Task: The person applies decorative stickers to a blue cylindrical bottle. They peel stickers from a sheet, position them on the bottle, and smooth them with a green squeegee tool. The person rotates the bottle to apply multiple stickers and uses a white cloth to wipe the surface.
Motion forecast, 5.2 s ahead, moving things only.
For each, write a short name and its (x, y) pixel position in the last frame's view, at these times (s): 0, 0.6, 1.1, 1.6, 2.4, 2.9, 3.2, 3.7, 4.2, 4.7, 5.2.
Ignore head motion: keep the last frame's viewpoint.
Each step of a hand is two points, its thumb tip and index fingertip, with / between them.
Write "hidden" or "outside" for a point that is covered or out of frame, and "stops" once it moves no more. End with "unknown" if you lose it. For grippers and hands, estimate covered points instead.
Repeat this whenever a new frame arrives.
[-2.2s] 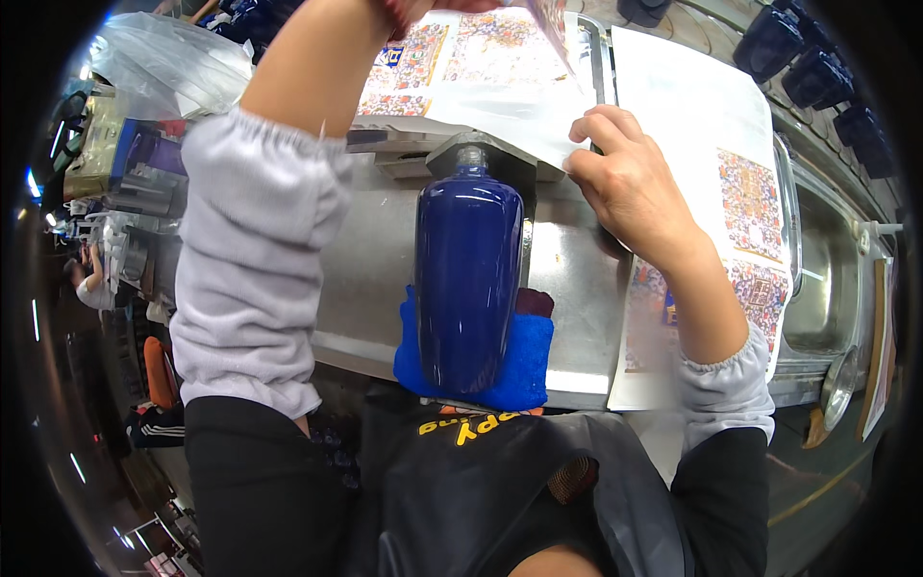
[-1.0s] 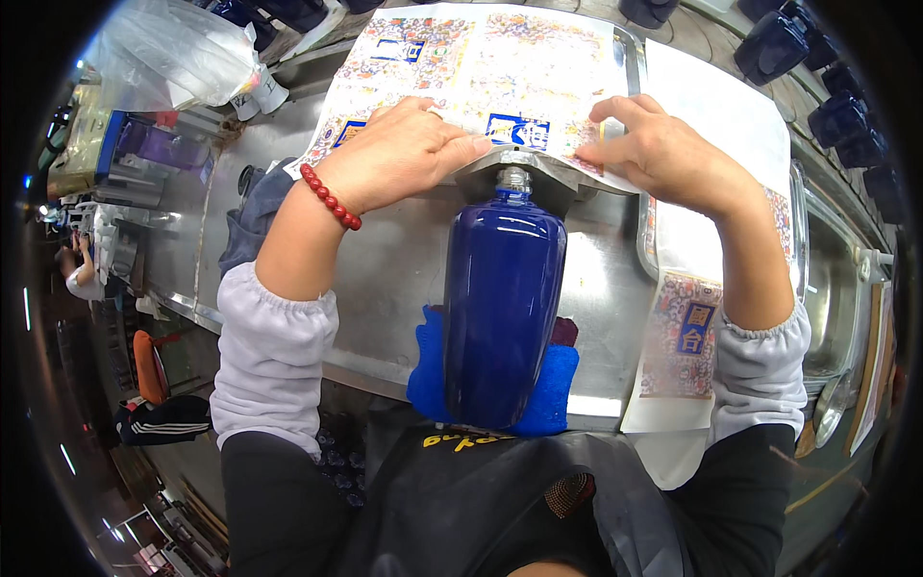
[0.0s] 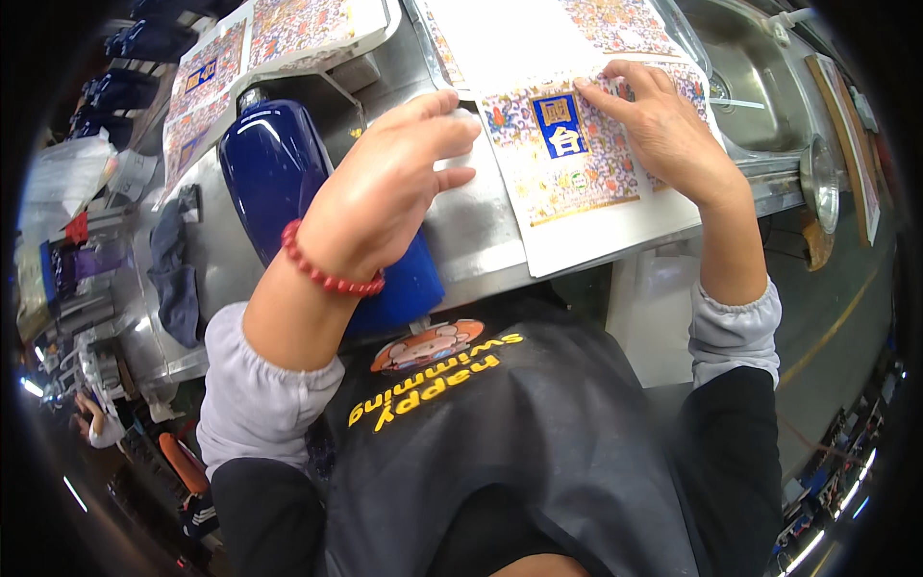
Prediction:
dark blue bottle: (281, 173) (281, 173) (281, 173) (281, 173) (304, 198) (291, 175) (321, 176) (320, 190) (334, 193) stops
floral sticker with blue label: (562, 149) (552, 138) (547, 139) (686, 19) (739, 86) (744, 15) outside (230, 267) (250, 307) (319, 205) (293, 212)
green squeegee: hidden hidden hidden hidden hidden hidden hidden (153, 28) (245, 137) hidden hidden
left hand: (475, 116)/(471, 97) (487, 108)/(478, 118) (493, 94)/(480, 93) (476, 33)/(473, 36) (336, 301)/(251, 238) (268, 296)/(205, 215) (347, 293)/(259, 241) (335, 341)/(220, 237) (182, 241)/(183, 242) (260, 154)/(267, 159) (282, 238)/(247, 153)
right hand: (635, 123)/(583, 87) (622, 95)/(576, 62) (533, 82)/(489, 31) outside/(717, 4) (757, 63)/(765, 65) unknown

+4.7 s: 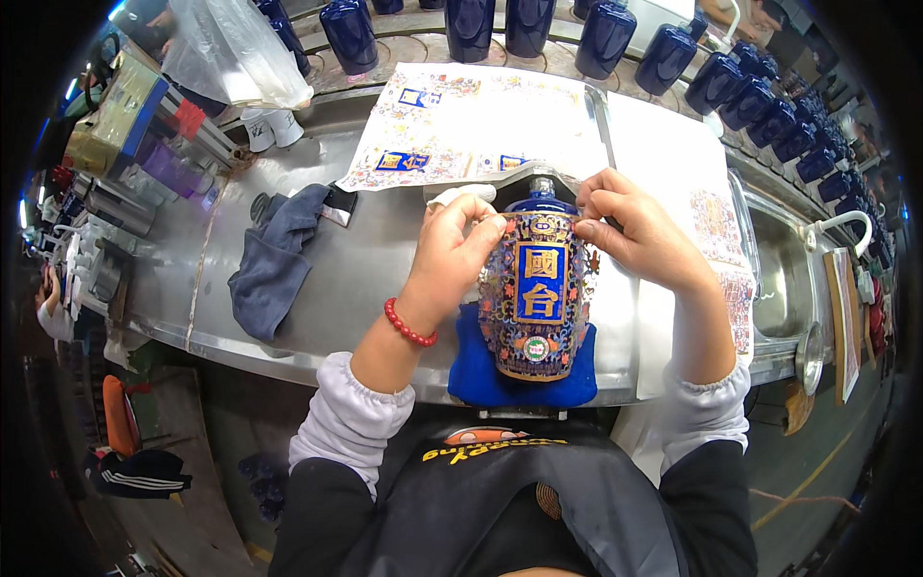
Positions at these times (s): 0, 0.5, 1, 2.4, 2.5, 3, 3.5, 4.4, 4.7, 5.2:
green squeegee: hidden hidden hidden hidden hidden hidden (600, 339) (605, 323) (591, 329) (602, 311)
left hand: (501, 221)/(496, 228) (536, 306)/(513, 218) (529, 332)/(511, 227) (524, 370)/(506, 234) (526, 351)/(502, 223) (531, 348)/(508, 218) (520, 377)/(482, 274) (511, 360)/(495, 271) (527, 362)/(509, 262) (529, 387)/(490, 267)
right hand: (577, 232)/(598, 231) (565, 294)/(580, 231) (568, 322)/(579, 239) (564, 379)/(579, 239) (562, 361)/(583, 230) (564, 350)/(580, 224) (557, 383)/(607, 267) (573, 348)/(592, 267) (560, 362)/(577, 262) (573, 346)/(589, 246)

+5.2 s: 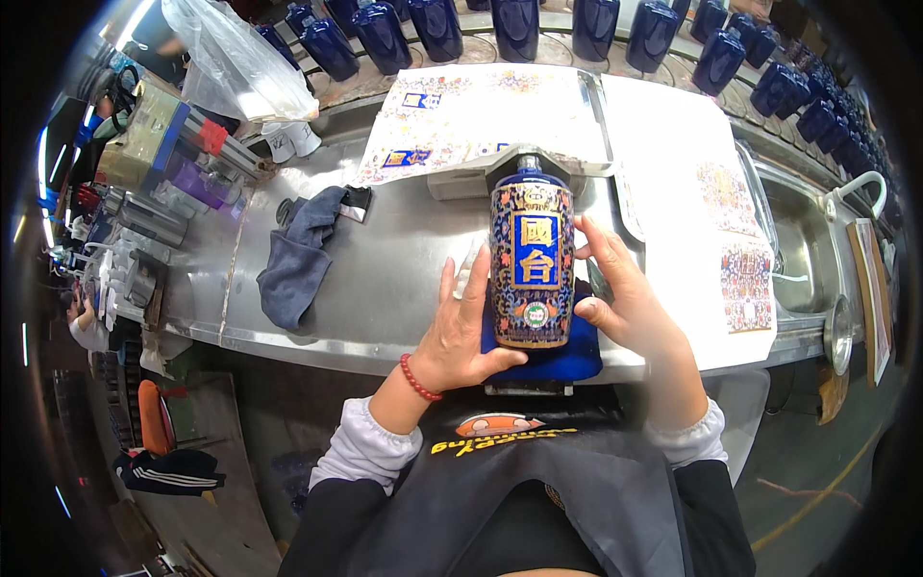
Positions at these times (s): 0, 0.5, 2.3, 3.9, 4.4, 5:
green squeegee: (597, 280) (587, 257) (548, 318) (608, 222) (592, 268) (610, 271)
left hand: (529, 360)/(485, 244) (521, 269)/(498, 185) (540, 367)/(490, 239) (543, 365)/(511, 258) (563, 328)/(529, 197) (566, 346)/(535, 223)
right hand: (570, 316)/(580, 218) (559, 279)/(567, 195) (545, 285)/(547, 270) (599, 188)/(596, 194) (594, 236)/(588, 240) (613, 242)/(606, 239)

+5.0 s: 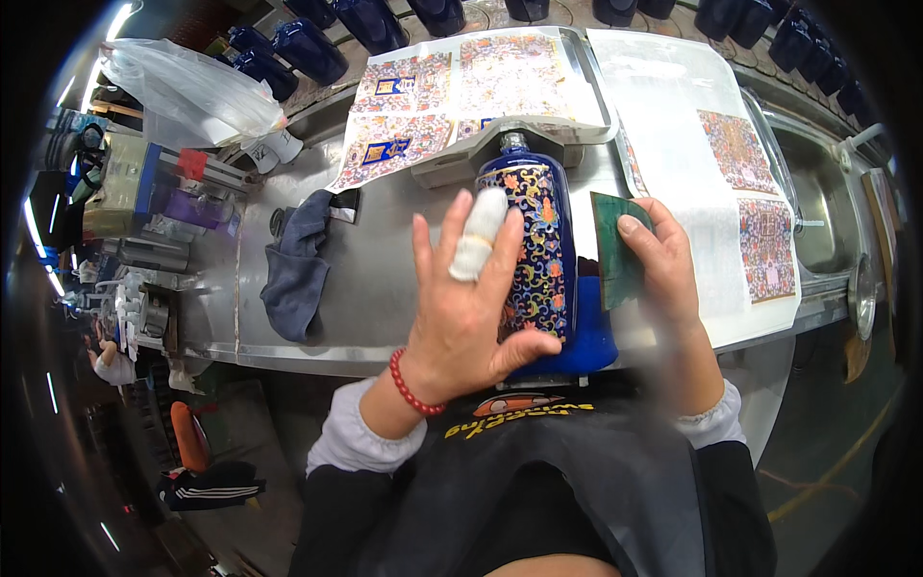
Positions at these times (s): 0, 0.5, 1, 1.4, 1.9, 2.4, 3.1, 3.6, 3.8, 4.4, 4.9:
dark blue bottle: (531, 245) (533, 254) (533, 248) (526, 240) (525, 245) (529, 243) (533, 247) (548, 250) (550, 251) (547, 245) (546, 243)
floral sticker with blue label: (532, 257) (536, 263) (545, 261) (522, 236) (520, 251) (528, 247) (533, 251) (546, 264) (556, 255) (551, 249) (550, 247)
green squeegee: (619, 250) (633, 257) (640, 256) (647, 262) (573, 294) (564, 352) (584, 355) (547, 269) (638, 279) (629, 286) (629, 341)
left hand: (574, 346)/(526, 211) (584, 353)/(537, 238) (595, 340)/(559, 230) (578, 378)/(570, 299) (537, 334)/(488, 252) (540, 335)/(491, 240) (540, 359)/(479, 234) (567, 350)/(488, 249) (533, 349)/(496, 238) (534, 328)/(498, 232) (548, 348)/(494, 239)
right hand: (619, 217)/(612, 214) (639, 225)/(633, 220) (643, 227)/(638, 220) (653, 231)/(642, 222) (565, 274)/(572, 262) (587, 355)/(572, 344) (597, 349)/(587, 340) (573, 293)/(558, 281) (626, 297)/(629, 285) (623, 274)/(627, 265) (617, 351)/(621, 328)

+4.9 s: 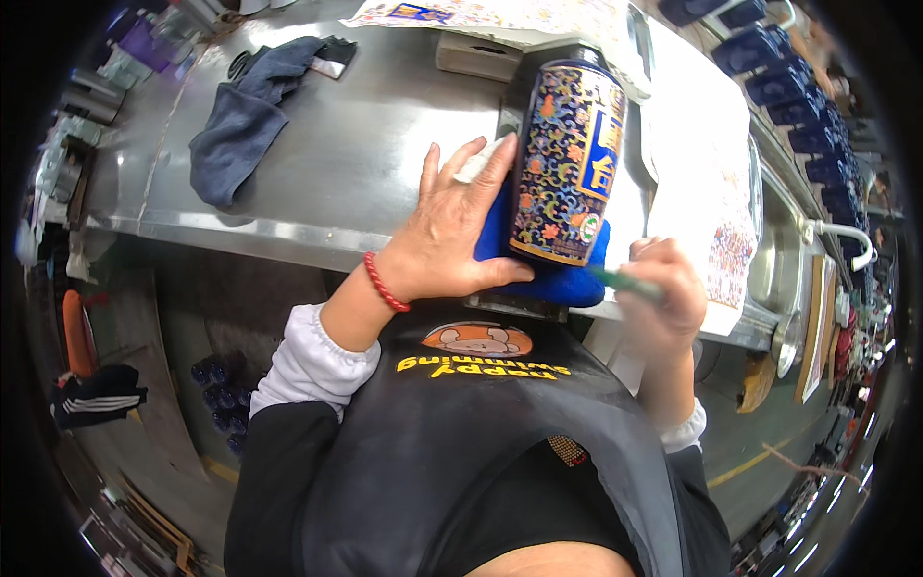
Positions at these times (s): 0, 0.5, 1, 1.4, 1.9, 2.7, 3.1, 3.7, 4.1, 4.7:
green squeegee: (626, 283) (619, 258) (634, 256) (625, 257) (597, 251) (588, 251) (603, 259) (631, 253) (628, 237) (618, 238)
left hand: (531, 269)/(510, 135) (557, 264)/(508, 135) (539, 232)/(504, 135) (528, 216)/(507, 139) (517, 217)/(505, 142) (503, 216)/(507, 153) (525, 217)/(508, 147) (530, 232)/(495, 139) (544, 197)/(505, 131) (536, 162)/(499, 113)
right hand: (608, 290)/(623, 267) (627, 246)/(627, 245) (637, 242)/(642, 225) (622, 243)/(631, 219) (604, 239)/(602, 207) (584, 237)/(582, 206) (607, 246)/(604, 214) (630, 245)/(636, 222) (622, 233)/(634, 213) (618, 232)/(629, 212)

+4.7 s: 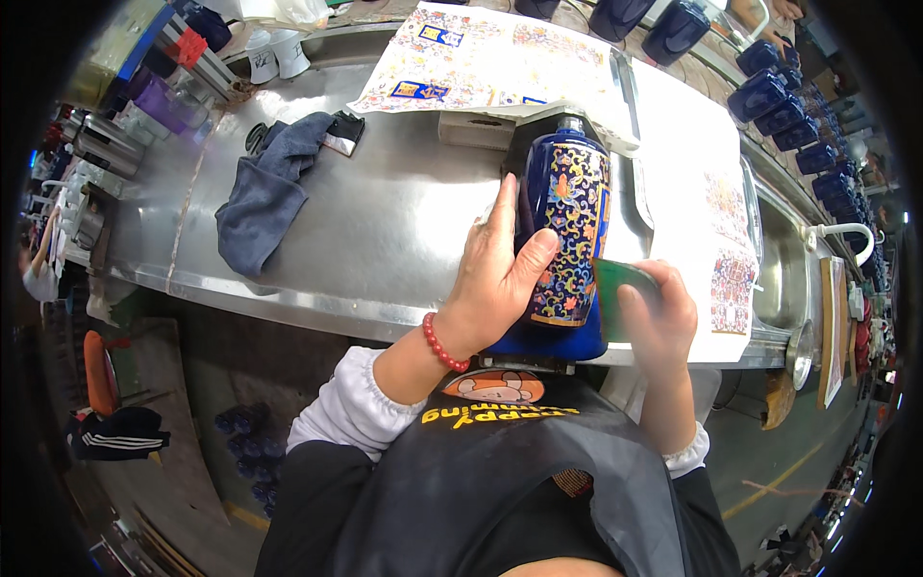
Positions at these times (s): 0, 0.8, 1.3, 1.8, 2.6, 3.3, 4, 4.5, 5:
green squeegee: (623, 296) (615, 300) (613, 300) (614, 299) (638, 283) stops
left hand: (544, 238)/(508, 187) (598, 281)/(560, 160) (593, 262)/(551, 145) (577, 256)/(536, 149) (536, 161)/(532, 143) (545, 155)/(541, 147) (544, 154)/(539, 147) (548, 153)/(533, 150) (547, 153)/(533, 152)
right hand: (623, 290)/(631, 270) (618, 291)/(623, 274) (615, 293)/(622, 274) (619, 289)/(626, 272) (640, 272)/(645, 259) stops

